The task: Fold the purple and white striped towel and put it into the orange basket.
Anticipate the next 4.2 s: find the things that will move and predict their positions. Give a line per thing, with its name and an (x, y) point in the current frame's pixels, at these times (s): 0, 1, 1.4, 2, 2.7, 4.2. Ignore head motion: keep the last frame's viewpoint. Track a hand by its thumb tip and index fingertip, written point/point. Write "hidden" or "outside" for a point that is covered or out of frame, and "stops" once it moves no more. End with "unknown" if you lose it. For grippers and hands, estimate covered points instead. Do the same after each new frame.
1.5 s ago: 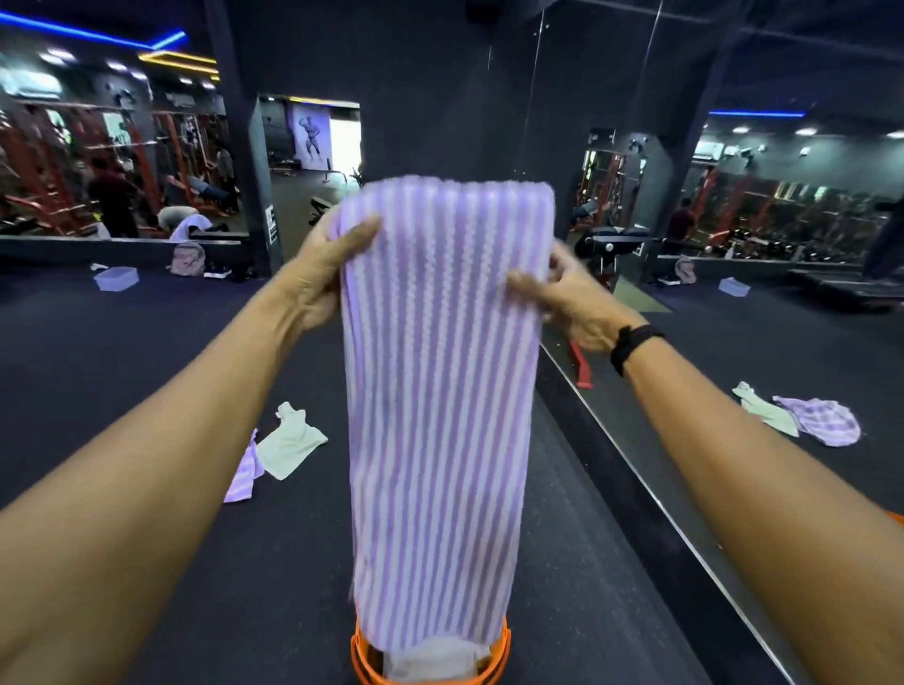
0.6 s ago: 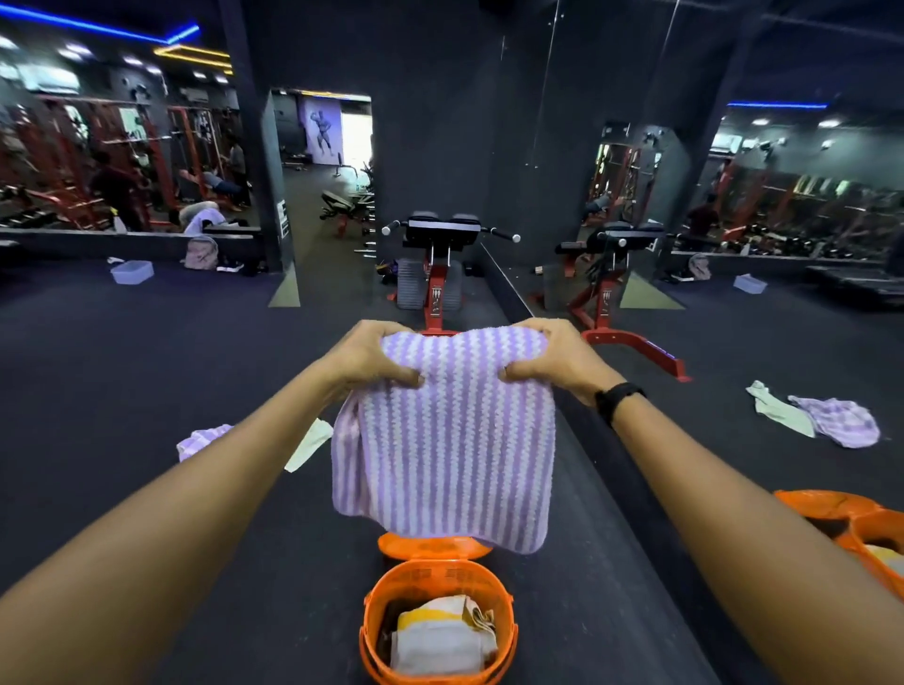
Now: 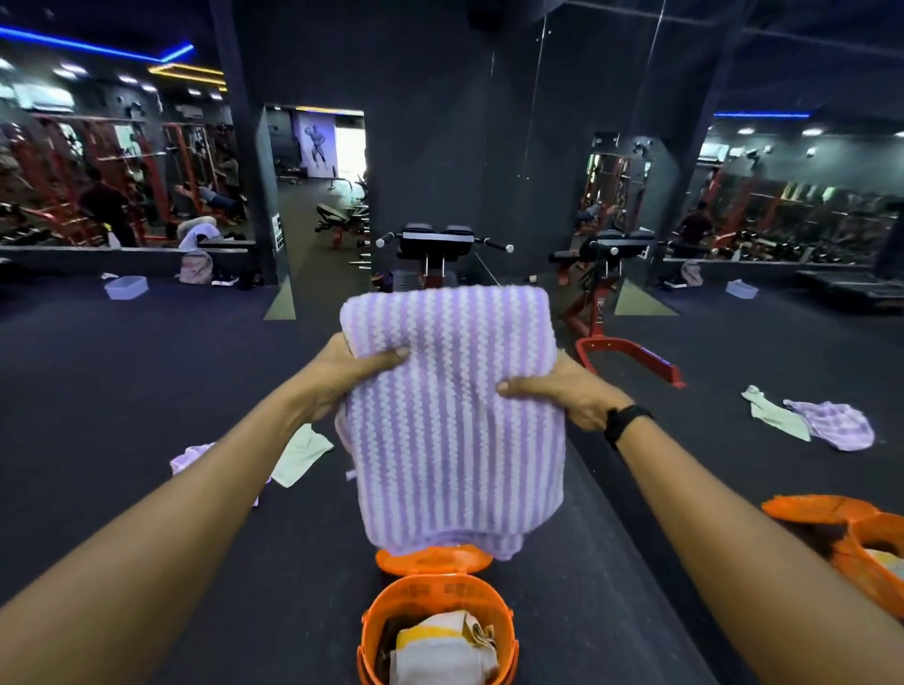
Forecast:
purple and white striped towel: (452, 417) (455, 390) (424, 394) (437, 403) (484, 386) (429, 600)
left hand: (409, 353)/(401, 339) (394, 409)/(378, 456) (353, 433)/(389, 425) (339, 384)/(390, 382) (436, 345)/(436, 364) (418, 635)/(418, 608)
right hand: (507, 384)/(501, 349) (510, 324)/(508, 320) (491, 357)/(487, 365) (492, 386)/(476, 397) (518, 358)/(512, 368) (443, 624)/(446, 592)

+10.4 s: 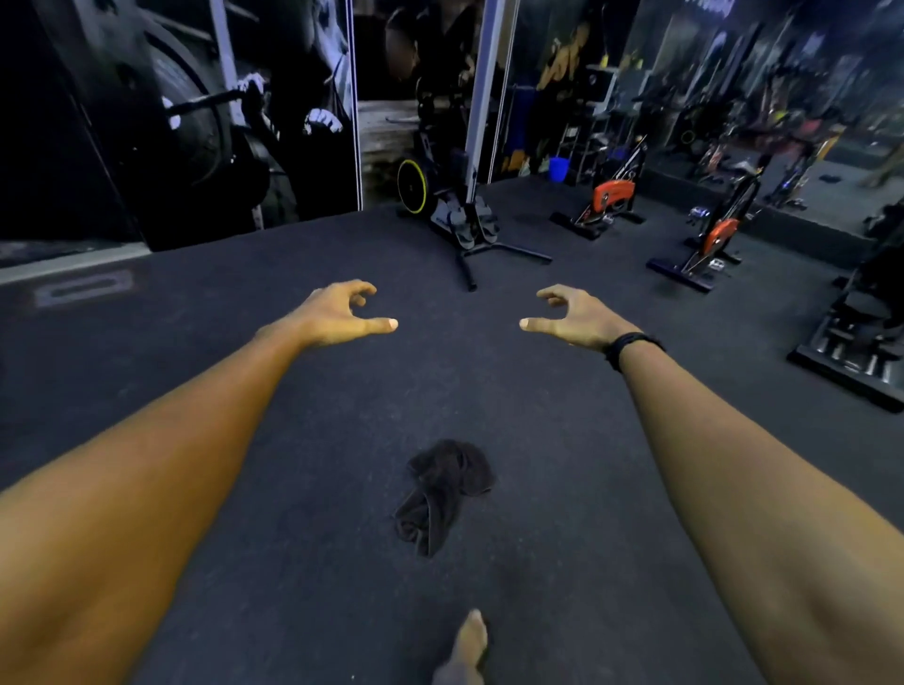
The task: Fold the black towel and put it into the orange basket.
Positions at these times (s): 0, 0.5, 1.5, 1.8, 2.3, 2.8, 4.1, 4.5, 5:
black towel: (442, 490) (442, 490) (441, 487) (437, 483) (460, 383) (533, 261) outside hidden hidden
left hand: (399, 321)/(376, 288) (413, 334)/(399, 325) (396, 480)/(390, 475) (395, 470)/(390, 465) (428, 324)/(420, 315) (487, 174)/(478, 155) outside unknown
right hand: (519, 318)/(537, 295) (463, 353)/(475, 345) (423, 508)/(436, 503) (439, 491)/(441, 489) (484, 330)/(483, 333) (565, 173)/(565, 178) unknown

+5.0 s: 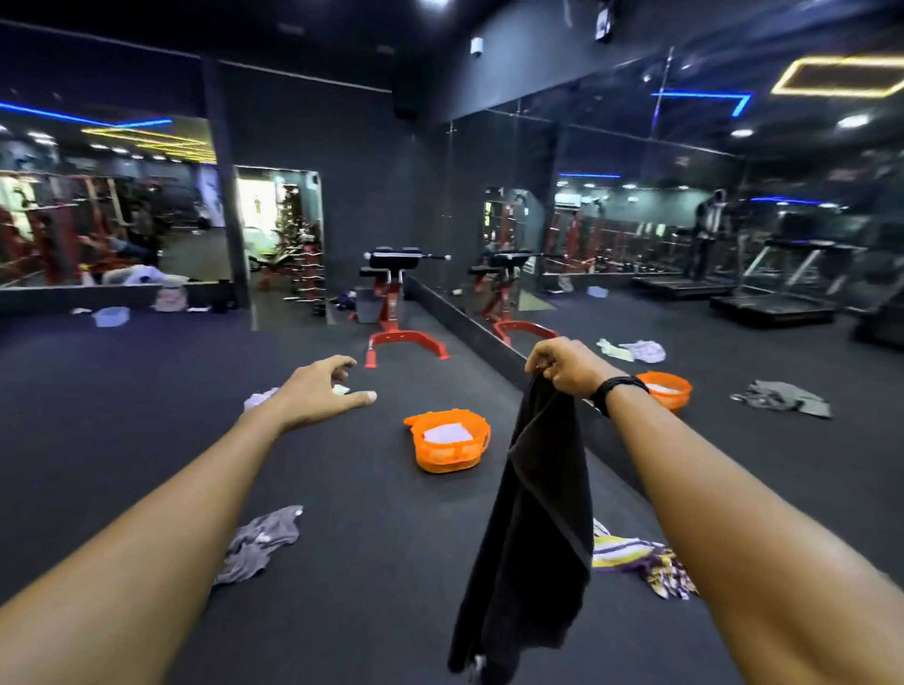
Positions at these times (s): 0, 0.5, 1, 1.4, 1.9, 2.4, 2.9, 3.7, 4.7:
black towel: (534, 523) (552, 429) (548, 355) (524, 323) (492, 295) (480, 280) (485, 274) (472, 272) (454, 279)
left hand: (379, 396)/(359, 367) (439, 332)/(430, 316) (468, 290)/(457, 281) (472, 278)/(463, 271) (499, 260)/(494, 262) (471, 241)/(471, 244) (475, 243)/(472, 244) (469, 232)/(466, 234) (433, 239)/(433, 248)
right hand: (558, 370)/(531, 374) (564, 324)/(559, 327) (553, 288)/(550, 291) (526, 274)/(524, 273) (501, 259)/(501, 249) (498, 264)/(500, 264) (476, 241)/(477, 239) (463, 242)/(464, 245) (473, 255)/(471, 252)

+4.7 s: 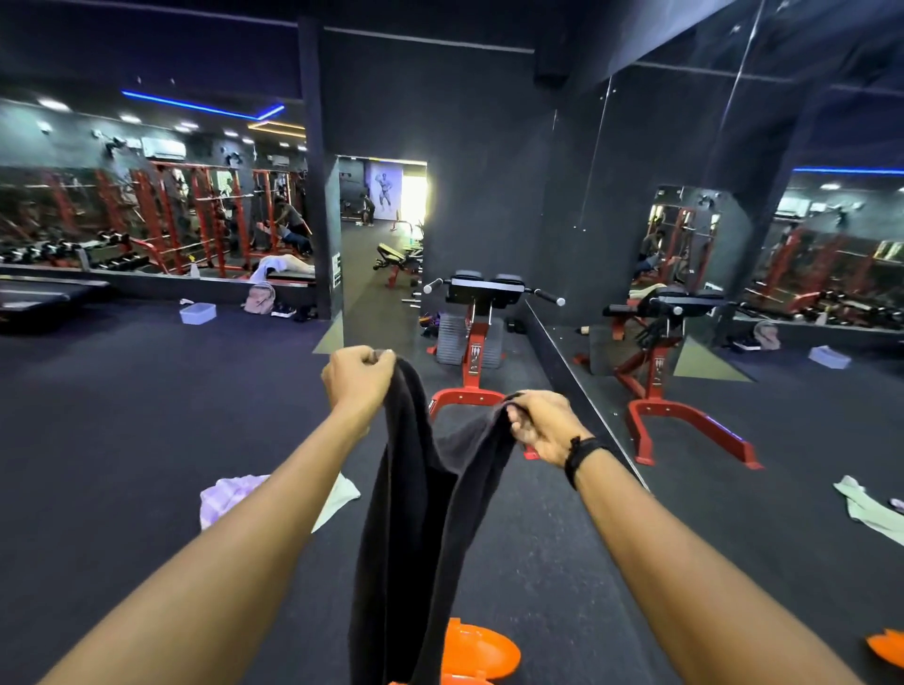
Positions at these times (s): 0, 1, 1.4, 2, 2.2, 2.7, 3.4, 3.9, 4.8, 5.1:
black towel: (417, 516) (502, 560) (461, 552) (429, 522) (430, 525) (454, 506) (474, 548) (507, 514) (477, 511) (473, 521)
left hand: (378, 353)/(370, 382) (507, 449)/(493, 421) (471, 409)/(480, 410) (433, 383)/(435, 384) (423, 396)/(425, 396) (387, 363)/(385, 365) (426, 408)/(415, 413) (452, 412)/(453, 421) (430, 417)/(433, 426) (433, 426)/(431, 424)
right hand: (523, 413)/(515, 405) (504, 413)/(494, 408) (496, 451)/(499, 459) (512, 511)/(524, 481) (540, 513)/(547, 480) (536, 396)/(554, 384) (558, 429)/(574, 423) (571, 417)/(563, 418) (540, 432)/(533, 429) (547, 435)/(538, 430)

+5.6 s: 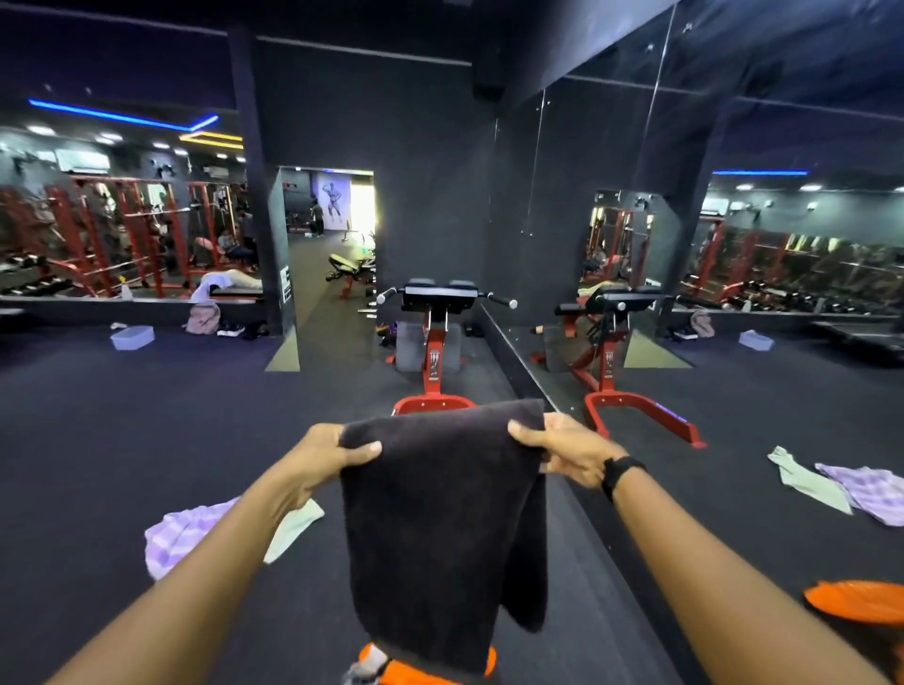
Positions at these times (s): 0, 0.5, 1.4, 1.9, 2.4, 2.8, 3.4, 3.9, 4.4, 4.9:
black towel: (442, 530) (433, 497) (434, 506) (426, 532) (424, 499) (432, 505) (433, 520) (437, 494) (419, 471) (423, 434)
left hand: (379, 447)/(384, 439) (367, 399)/(371, 387) (360, 414)/(351, 406) (369, 422)/(360, 413) (367, 432)/(363, 429) (370, 481)/(337, 410) (379, 462)/(351, 477) (418, 397)/(426, 438) (383, 420)/(387, 401) (367, 431)/(351, 424)
right hand: (508, 434)/(502, 430) (511, 413)/(505, 393) (513, 401)/(516, 394) (511, 411)/(520, 394) (490, 443)/(485, 440) (495, 461)/(500, 404) (480, 447)/(503, 448) (408, 471)/(405, 444) (453, 525)/(446, 470) (474, 409)/(472, 402)

